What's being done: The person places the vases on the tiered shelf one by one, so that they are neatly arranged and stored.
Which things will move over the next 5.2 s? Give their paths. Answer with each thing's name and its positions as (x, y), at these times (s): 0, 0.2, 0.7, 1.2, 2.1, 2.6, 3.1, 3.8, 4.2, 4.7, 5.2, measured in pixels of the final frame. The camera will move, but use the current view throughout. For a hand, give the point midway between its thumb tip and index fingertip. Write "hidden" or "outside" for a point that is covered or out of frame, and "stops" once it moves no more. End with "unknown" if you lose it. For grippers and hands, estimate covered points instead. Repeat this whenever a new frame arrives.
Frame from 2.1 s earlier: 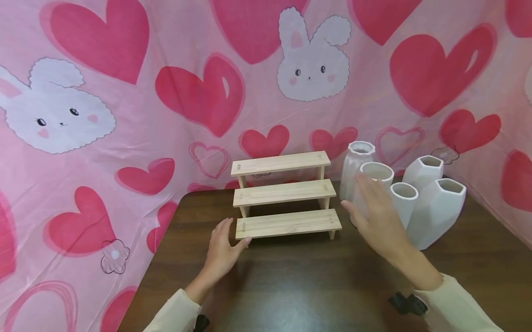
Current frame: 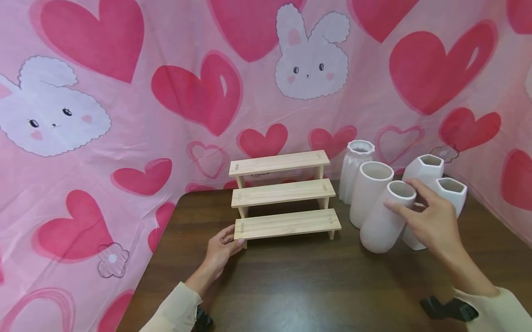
white tapered vase with narrow round mouth: (386, 219) (380, 221) (362, 226) (329, 227) (278, 211) (265, 205) (261, 203) stops
right hand: (398, 193) (391, 194) (368, 198) (328, 199) (270, 186) (255, 180) (249, 179) (249, 180) (258, 177) (290, 177) (338, 175)

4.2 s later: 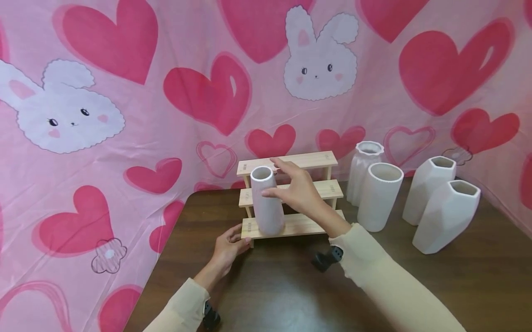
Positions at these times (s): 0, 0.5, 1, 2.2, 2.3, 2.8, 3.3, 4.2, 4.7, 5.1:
white faceted vase: (446, 218) (446, 218) (446, 218) (444, 217) (444, 217) (444, 218) (441, 220) (396, 210) (365, 202) (341, 197)
right hand: (265, 176) (297, 176) (345, 175) (462, 189) (460, 190) (459, 190) (458, 191) (411, 183) (375, 173) (344, 169)

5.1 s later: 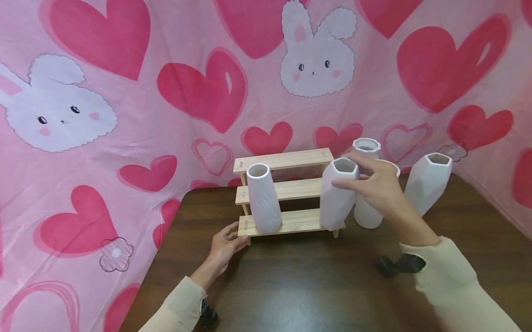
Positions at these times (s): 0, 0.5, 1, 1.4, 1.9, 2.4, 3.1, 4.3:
white faceted vase: (338, 195) (315, 191) (310, 192) stops
white wide cylindrical vase: (372, 203) (372, 203) (372, 203) (372, 203) (372, 203) (372, 203) (372, 203) (373, 191)
right hand: (340, 166) (312, 164) (307, 166) (307, 167) (310, 168) (346, 166) (388, 161) (381, 170)

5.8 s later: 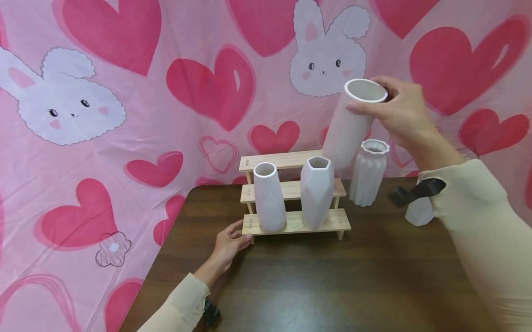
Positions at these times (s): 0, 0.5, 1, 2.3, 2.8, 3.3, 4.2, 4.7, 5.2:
white wide cylindrical vase: (351, 125) (314, 126) (289, 146) (279, 163) stops
white faceted vase: (420, 211) (420, 211) (420, 211) (420, 211) (420, 211) (420, 211) (420, 211) (436, 191) (436, 191)
right hand: (356, 94) (316, 98) (283, 119) (269, 135) (288, 128) (340, 126) (441, 141) (440, 161) (441, 166)

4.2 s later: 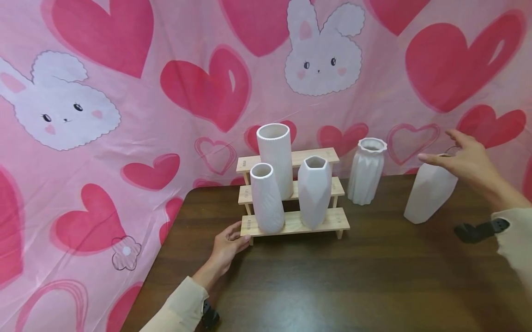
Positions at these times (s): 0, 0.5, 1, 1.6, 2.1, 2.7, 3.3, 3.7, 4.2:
white faceted vase: (431, 191) (432, 191) (432, 191) (431, 185) (419, 176) (388, 160) (347, 149) (330, 147) (321, 147)
right hand: (438, 140) (438, 160) (438, 165) (439, 158) (431, 144) (394, 125) (344, 119) (324, 123) (313, 128)

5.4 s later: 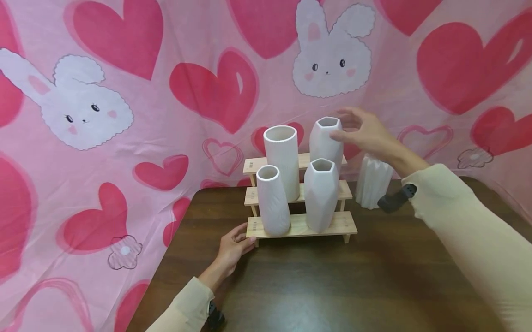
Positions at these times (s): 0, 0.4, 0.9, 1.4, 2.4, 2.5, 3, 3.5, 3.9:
white ribbed vase with scalloped rim: (374, 179) (374, 179) (374, 179) (373, 175) (382, 164) (384, 160) (391, 139) (373, 106) (347, 95)
right hand: (334, 120) (365, 118) (386, 136) (377, 147) (390, 135) (393, 131) (408, 101) (386, 68) (353, 59)

